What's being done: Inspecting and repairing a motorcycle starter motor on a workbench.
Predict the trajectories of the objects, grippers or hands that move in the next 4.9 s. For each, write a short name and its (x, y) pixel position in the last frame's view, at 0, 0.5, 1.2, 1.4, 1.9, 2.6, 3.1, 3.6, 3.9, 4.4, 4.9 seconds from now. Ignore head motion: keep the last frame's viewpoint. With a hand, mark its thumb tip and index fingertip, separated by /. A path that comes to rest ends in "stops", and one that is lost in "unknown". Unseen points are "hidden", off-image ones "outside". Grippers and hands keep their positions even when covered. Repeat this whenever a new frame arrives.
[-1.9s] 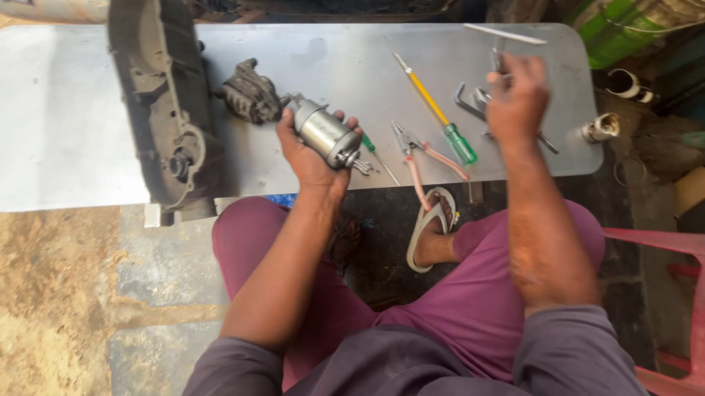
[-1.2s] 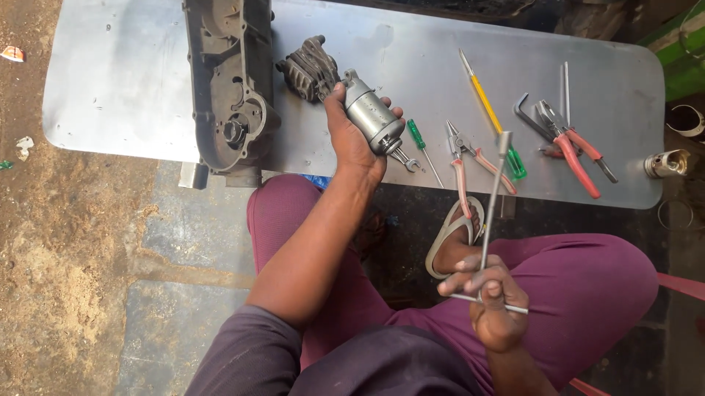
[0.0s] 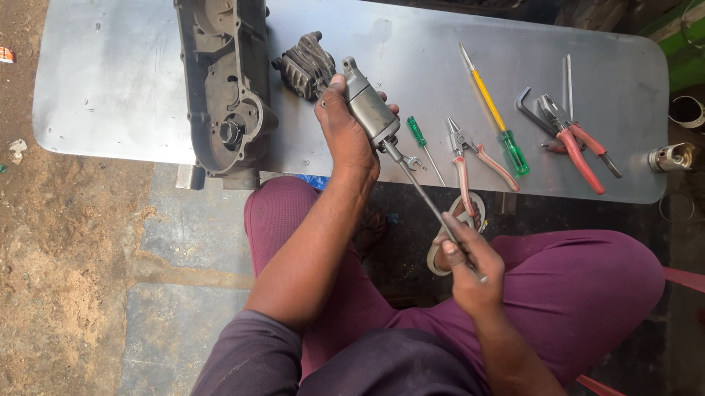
silver cylindrical starter motor: (370, 110) (354, 107) (347, 106) (350, 107) (354, 103) (341, 99) (345, 102) (349, 104) (346, 103) (336, 100) (367, 109)
steel T-handle socket wrench: (427, 202) (437, 199) (465, 154) (469, 138) (480, 103) (469, 107) (473, 118) (476, 115) (470, 119) (444, 172) (413, 208)
left hand: (336, 78)/(357, 85) (314, 88)/(353, 85) (303, 91)/(342, 86) (305, 90)/(344, 84) (307, 89)/(334, 75) (297, 91)/(332, 72) (302, 93)/(335, 77) (308, 94)/(340, 80) (301, 91)/(340, 79) (288, 78)/(331, 73) (339, 68)/(372, 78)
right hand: (456, 244)/(457, 215) (556, 245)/(587, 211) (582, 187)/(607, 157) (577, 168)/(579, 137) (524, 118)/(564, 109) (501, 107)/(517, 100) (495, 110)/(504, 95) (501, 114)/(517, 90) (487, 117)/(551, 110) (507, 199)/(487, 187) (430, 239)/(433, 224)

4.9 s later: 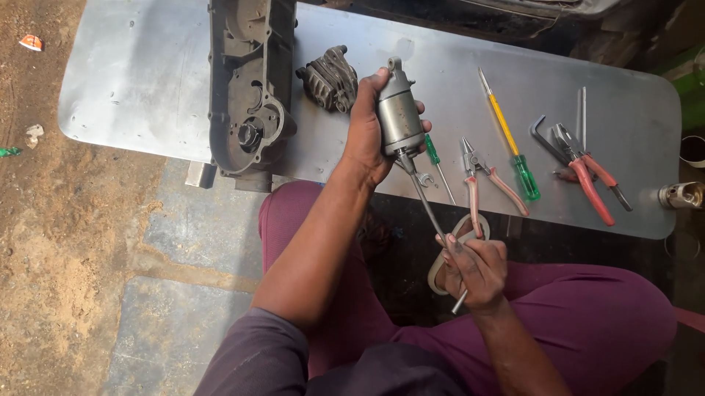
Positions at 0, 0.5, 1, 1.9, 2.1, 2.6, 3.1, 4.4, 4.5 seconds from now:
silver cylindrical starter motor: (399, 114) (392, 105) (388, 117) (390, 108) (388, 109) (381, 110) (392, 115) stops
steel T-handle socket wrench: (431, 218) (442, 201) (481, 184) (435, 205) (443, 203) (440, 196) (448, 191) (460, 190) (459, 196)
left hand: (378, 71)/(407, 85) (356, 67)/(396, 72) (357, 86)/(389, 94) (350, 75)/(395, 79) (343, 74)/(387, 78) (344, 77)/(377, 78) (360, 79)/(392, 88) (357, 82)/(389, 89) (355, 82)/(387, 89)
right hand: (444, 250)/(450, 235) (481, 240)/(469, 224) (586, 230)/(589, 186) (463, 237)/(452, 223) (525, 224)/(469, 215) (490, 229)/(495, 218) (493, 243)/(501, 223) (506, 251)/(513, 233) (502, 252)/(509, 236)

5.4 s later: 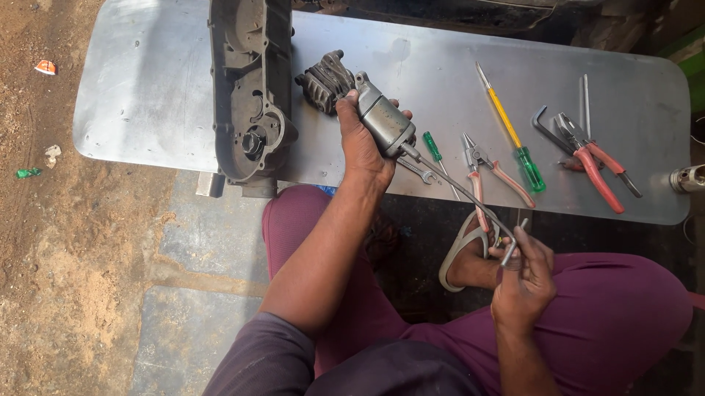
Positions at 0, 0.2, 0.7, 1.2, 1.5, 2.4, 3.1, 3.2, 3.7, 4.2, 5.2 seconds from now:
silver cylindrical starter motor: (384, 121) (386, 122) (391, 126) (392, 126) (392, 127) (383, 124) (384, 128) (385, 128) (388, 130) (390, 132) (402, 153)
steel T-handle socket wrench: (459, 188) (455, 196) (457, 196) (463, 198) (465, 197) (453, 199) (464, 199) (462, 201) (462, 211) (466, 220) (498, 166)
left hand: (347, 94)/(381, 98) (349, 95)/(382, 98) (354, 96)/(382, 99) (358, 98)/(383, 101) (358, 98)/(383, 103) (346, 97)/(378, 102) (347, 102)/(382, 107) (347, 103)/(383, 105) (348, 106)/(386, 103) (352, 106)/(389, 107) (358, 107)/(414, 122)
right hand: (510, 246)/(520, 229) (510, 241)/(523, 223) (514, 244)/(538, 224) (528, 247)/(532, 232) (510, 251)/(534, 230) (520, 250)/(488, 265) (514, 258)/(529, 244) (515, 255)/(525, 244) (536, 252)/(537, 241) (525, 268)/(518, 254) (486, 244)/(482, 216)

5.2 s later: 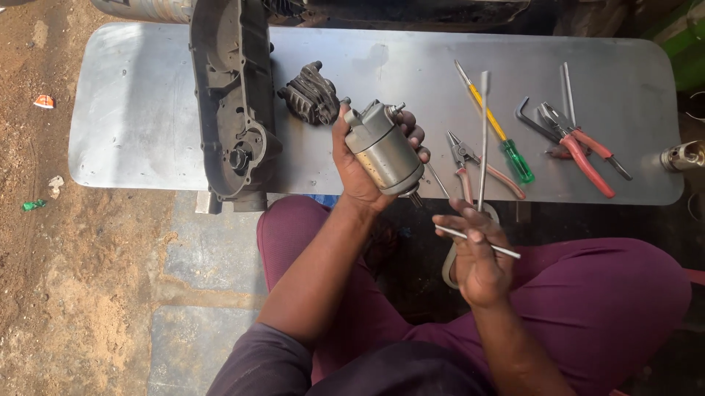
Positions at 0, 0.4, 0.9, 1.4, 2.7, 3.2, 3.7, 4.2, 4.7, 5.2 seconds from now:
silver cylindrical starter motor: (384, 151) (417, 158) (398, 146) (384, 146) (373, 143) (380, 145) (382, 149) (381, 148) stops
steel T-handle socket wrench: (484, 154) (488, 136) (475, 220) (445, 229) (456, 212) (457, 219) (461, 209) (457, 222) (467, 220) (471, 213)
left hand: (336, 109)/(393, 120) (370, 131)/(422, 140) (355, 113)/(404, 114) (345, 117)/(385, 118) (329, 119)/(360, 109) (337, 115)/(364, 108) (336, 120)/(368, 111) (334, 121)/(364, 114) (331, 122)/(373, 115) (329, 121)/(373, 114)
right hand: (479, 233)/(472, 206) (428, 195)/(430, 174) (508, 281)/(509, 255) (477, 286)/(478, 266) (509, 266)/(522, 229) (520, 259)/(534, 239) (529, 253)/(555, 233) (521, 259)/(535, 236) (523, 267)/(528, 247) (529, 269)/(533, 255)

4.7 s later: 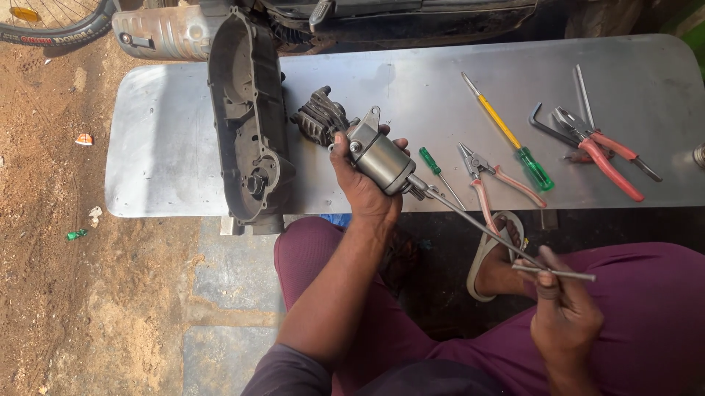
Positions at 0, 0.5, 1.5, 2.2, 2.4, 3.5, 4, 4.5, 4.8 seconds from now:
silver cylindrical starter motor: (381, 160) (379, 158) (376, 157) (381, 159) (379, 159) (379, 159) (388, 161) (392, 182) (401, 169)
steel T-handle socket wrench: (479, 225) (481, 219) (473, 228) (478, 221) (476, 224) (464, 236) (458, 247) (452, 269) (456, 260)
left hand: (333, 139)/(375, 128) (330, 138)/(374, 127) (329, 138)/(364, 126) (331, 141)/(366, 127) (330, 140)/(364, 128) (330, 138)/(362, 125) (340, 136)/(378, 124) (339, 152)/(388, 138) (347, 136)/(386, 126)
right hand: (540, 272)/(545, 251) (545, 275)/(548, 260) (546, 279)/(552, 264) (537, 290)/(548, 263) (530, 284)/(539, 265) (507, 283)/(535, 260) (490, 287)/(482, 263) (494, 298)/(470, 284) (509, 307)/(493, 284)

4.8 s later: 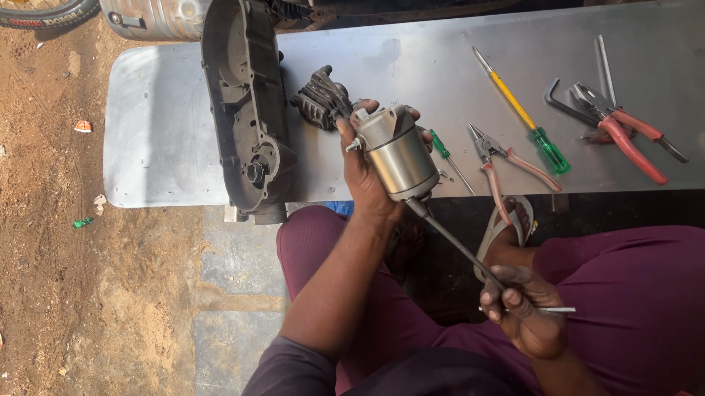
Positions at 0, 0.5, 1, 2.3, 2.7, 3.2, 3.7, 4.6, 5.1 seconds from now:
silver cylindrical starter motor: (398, 157) (389, 154) (387, 149) (387, 149) (391, 151) (393, 150) (421, 139) (428, 139) (426, 144)
steel T-handle socket wrench: (459, 247) (449, 249) (425, 248) (439, 235) (441, 235) (434, 235) (529, 210) (581, 152) (556, 150)
left hand: (339, 126)/(380, 112) (321, 137)/(383, 108) (321, 130)/(386, 111) (339, 127)/(379, 107) (344, 124)/(389, 109) (344, 123)/(384, 114) (386, 123)/(390, 124) (416, 133)/(399, 119) (409, 129)/(402, 127)
right hand: (514, 294)/(497, 272) (488, 290)/(480, 265) (442, 295)/(441, 272) (473, 272)/(458, 251) (473, 272)/(451, 254) (453, 270)/(456, 248) (566, 231)/(592, 208) (685, 113)/(700, 136) outside

